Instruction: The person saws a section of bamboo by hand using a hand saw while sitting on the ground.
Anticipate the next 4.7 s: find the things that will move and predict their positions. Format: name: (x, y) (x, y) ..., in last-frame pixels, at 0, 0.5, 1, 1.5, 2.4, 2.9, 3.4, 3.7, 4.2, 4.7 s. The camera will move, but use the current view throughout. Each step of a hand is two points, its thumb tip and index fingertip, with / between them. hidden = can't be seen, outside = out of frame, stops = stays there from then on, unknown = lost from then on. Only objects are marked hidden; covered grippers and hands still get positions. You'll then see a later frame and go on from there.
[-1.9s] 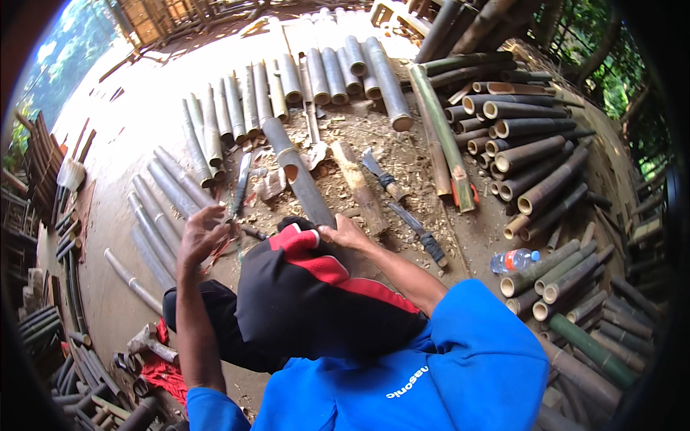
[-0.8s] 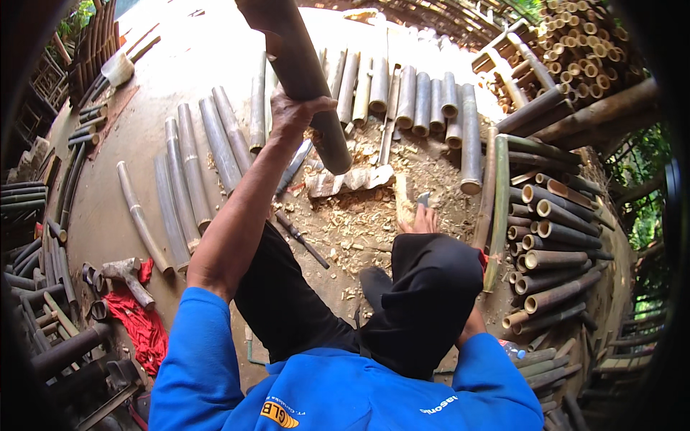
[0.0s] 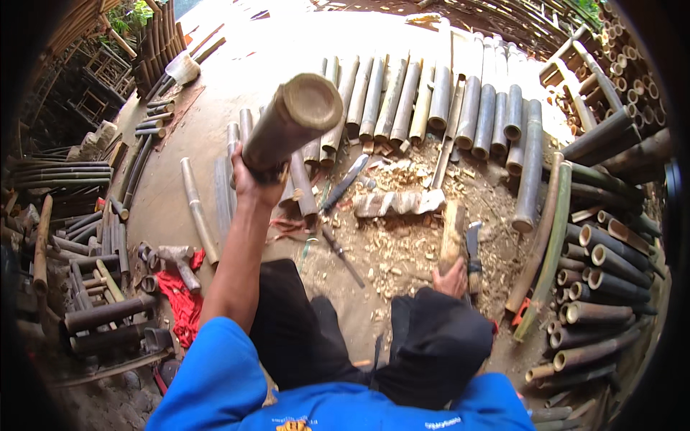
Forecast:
dark bamboo tube with two holes: (282, 129) (228, 149) (374, 210) (382, 235) stops
rough wooden club: (452, 237) (443, 270) (428, 256) stops
notched wooden block: (399, 203) (399, 203) (392, 186) (388, 196) (402, 205) stops
dark metal chisel: (343, 255) (343, 255) (343, 255) (333, 248) (503, 194) (491, 215) stops
red and green measuring tape: (289, 228) (289, 228) (289, 228) (289, 228) (289, 228) (309, 224) (312, 220) (315, 220) (363, 246) (371, 243)
purplish-grey bamboo tube: (302, 185) (302, 185) (302, 185) (302, 185) (297, 153) (292, 139) stops
left hand: (238, 137)/(261, 130) (243, 153)/(240, 147) (359, 249)/(347, 227) (336, 238)/(320, 239) (301, 205)/(311, 176) (307, 213)/(300, 200) (317, 211)/(316, 210) (347, 249)/(348, 247) (340, 265)/(340, 268) (343, 274)/(342, 273)
right hand: (436, 270)/(463, 257) (446, 265)/(463, 241) (413, 233)/(430, 216) (417, 240)/(432, 216) (502, 212)/(505, 208) (497, 230)/(503, 216) (420, 224)/(424, 205) (360, 253)/(355, 236) (393, 234)/(392, 235) (403, 217)/(402, 220)

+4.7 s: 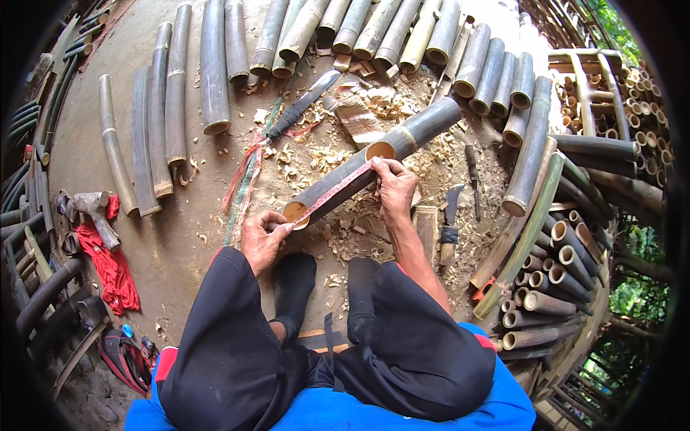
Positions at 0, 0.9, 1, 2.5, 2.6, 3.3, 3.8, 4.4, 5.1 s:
dark bamboo tube with two holes: (345, 178) (345, 178) (345, 178) (183, 92) (188, 89) (186, 101) (186, 107) (206, 101) (206, 101)
rough wooden club: (425, 235) (425, 235) (425, 235) (425, 235) (425, 235) (425, 235) (434, 265) (506, 246) (498, 173)
red and green measuring tape: (332, 192) (321, 194) (322, 194) (282, 191) stops
left hand: (289, 228)/(288, 225) (287, 222)/(281, 219) (288, 222)/(281, 219) (191, 150)/(182, 142) (196, 147)/(186, 140) (197, 173)/(169, 156) (211, 201)/(197, 180) (280, 87)/(295, 49) (443, 56)/(426, 59)
right hand: (376, 159)/(374, 163) (383, 154)/(380, 158) (384, 154)/(381, 157) (292, 247)/(294, 233) (293, 251)/(295, 236) (344, 229)/(353, 215) (390, 290)/(415, 285) (454, 234)/(468, 229) (392, 266)/(415, 172)

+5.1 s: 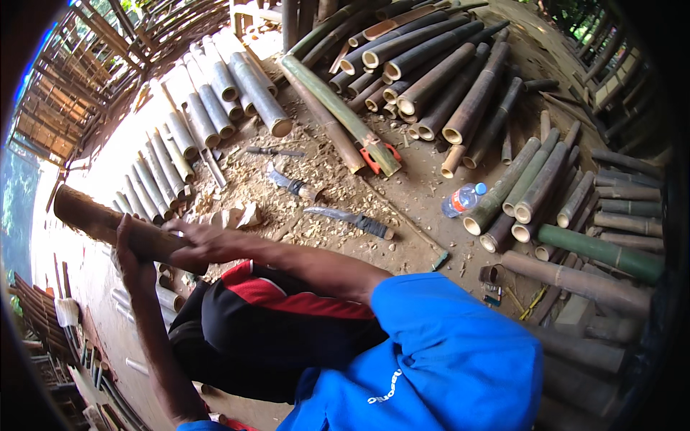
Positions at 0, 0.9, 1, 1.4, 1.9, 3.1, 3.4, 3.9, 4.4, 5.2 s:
rough wooden club: (127, 230) (135, 277) (139, 275) (168, 260) (214, 188) (263, 112) (220, 96) (197, 122) (232, 122) (267, 158)
hand saw with orange handle: (379, 157) (379, 157) (379, 157) (388, 159) (397, 187) (366, 152) stops
green bamboo pole: (340, 112) (310, 105) (290, 101) stops
long brown bamboo pole: (323, 121) (324, 98) (324, 107) (310, 107) stops
left hand: (120, 223)/(130, 217) (113, 266)/(121, 262) (121, 267)/(127, 263) (157, 247)/(163, 249) (220, 179)/(207, 184) (230, 132)/(233, 115) (173, 139)/(188, 120) (197, 132)/(222, 121) (245, 142)/(266, 126) (267, 185)/(278, 195)
right hand: (174, 263)/(170, 231) (335, 136)/(341, 129) (332, 136)/(337, 131) (379, 178)/(382, 163) (402, 188)/(399, 190) (250, 146)/(260, 119) (233, 158)/(254, 103) (253, 168)/(259, 112) (270, 171)/(271, 135) (405, 117)/(414, 114)

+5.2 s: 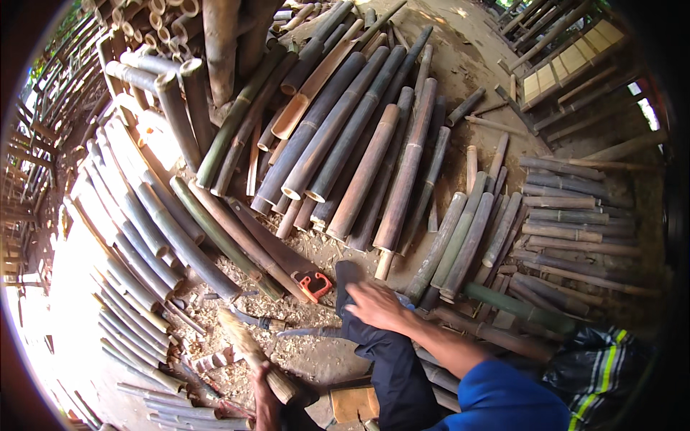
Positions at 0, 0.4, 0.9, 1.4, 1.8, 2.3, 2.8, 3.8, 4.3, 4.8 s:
rough wooden club: (257, 356) (304, 370) (300, 306) (323, 294) (313, 287) (313, 274) (314, 274) (306, 281) (309, 288) (306, 283)
thin yellowish bamboo pole: hidden hidden hidden hidden hidden hidden (341, 111) (381, 104) (377, 93) (377, 78)
left hand: (264, 366)/(270, 361) (327, 389)/(322, 388) (349, 333)/(332, 335) (344, 316)/(330, 318) (350, 307)/(327, 308) (359, 283)/(332, 291) (352, 294)/(326, 293) (340, 297)/(317, 301) (342, 304)/(320, 304) (339, 297)/(321, 300)
right hand: (349, 308)/(355, 293) (416, 352)/(412, 358) (420, 338)/(418, 338) (398, 266)/(402, 265) (321, 211)/(326, 212) (275, 174)/(276, 172) (309, 157)/(320, 132) (358, 153)/(370, 145) (337, 153)/(345, 138) (269, 160)/(270, 142)

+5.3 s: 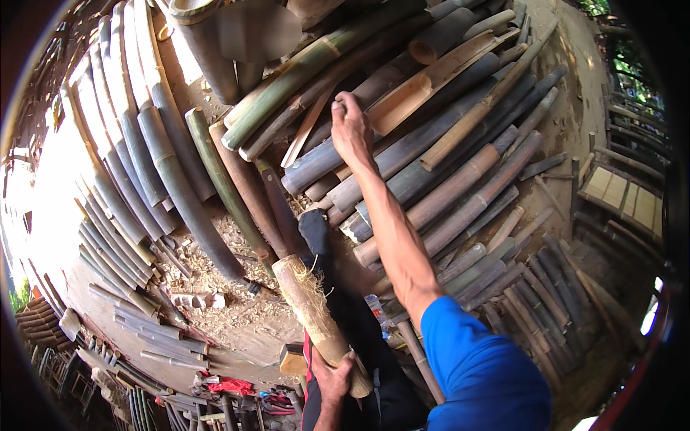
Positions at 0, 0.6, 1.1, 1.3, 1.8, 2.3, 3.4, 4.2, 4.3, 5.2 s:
rough wooden club: (320, 323) (327, 320) (327, 325) (328, 327) (317, 336) (314, 347) (298, 369) (211, 398) (208, 400) (236, 392)
slim grey-brown bamboo pole: (379, 84) (460, 77) (479, 184) (491, 215) (483, 241) (472, 245) hidden hidden hidden hidden
light reddish-brown bamboo pole: hidden hidden hidden hidden hidden hidden (340, 182) (261, 353) (226, 339) (217, 344)
left hand: (350, 356)/(326, 340) (350, 354)/(333, 341) (349, 355)/(331, 342) (353, 354)/(334, 340) (340, 353)/(330, 344) (332, 360)/(329, 354) (321, 389)/(313, 381) (228, 415)/(227, 405) (224, 414)/(223, 406) (240, 392)/(242, 391)
right hand: (335, 102)/(338, 100) (438, 85)/(427, 94) (460, 224)/(454, 218) (463, 265)/(458, 246) (461, 268)/(455, 266) (433, 295)/(428, 278) (310, 197)/(321, 202) (248, 387)/(251, 370) (226, 370)/(229, 364) (227, 352)/(217, 342)

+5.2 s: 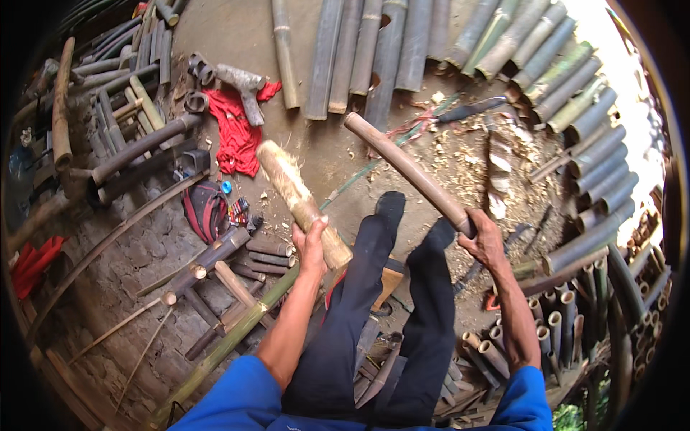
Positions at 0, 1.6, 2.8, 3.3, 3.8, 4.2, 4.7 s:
rough wooden club: (303, 203) (283, 104) stops
notched wooden block: (498, 172) (490, 180) (493, 181) (489, 190) stops
red and green measuring tape: (412, 129) (412, 129) (418, 120) (413, 146) (407, 160) (414, 185) (431, 159)
light reddish-brown bamboo pole: (412, 172) (464, 173) (455, 180) (455, 180) (455, 180) (455, 180) (453, 172)
left hand: (319, 220)/(308, 212) (456, 189)/(465, 168) (406, 103)/(406, 96) (398, 136)/(400, 135) (371, 171)/(396, 145) (358, 110)/(364, 90) (435, 170)/(452, 155)
right hand: (462, 237)/(468, 212) (470, 216)/(495, 214) (470, 219)/(492, 217) (463, 219)/(474, 206) (430, 190)/(427, 184) (422, 213)/(426, 206) (415, 231)/(420, 229)

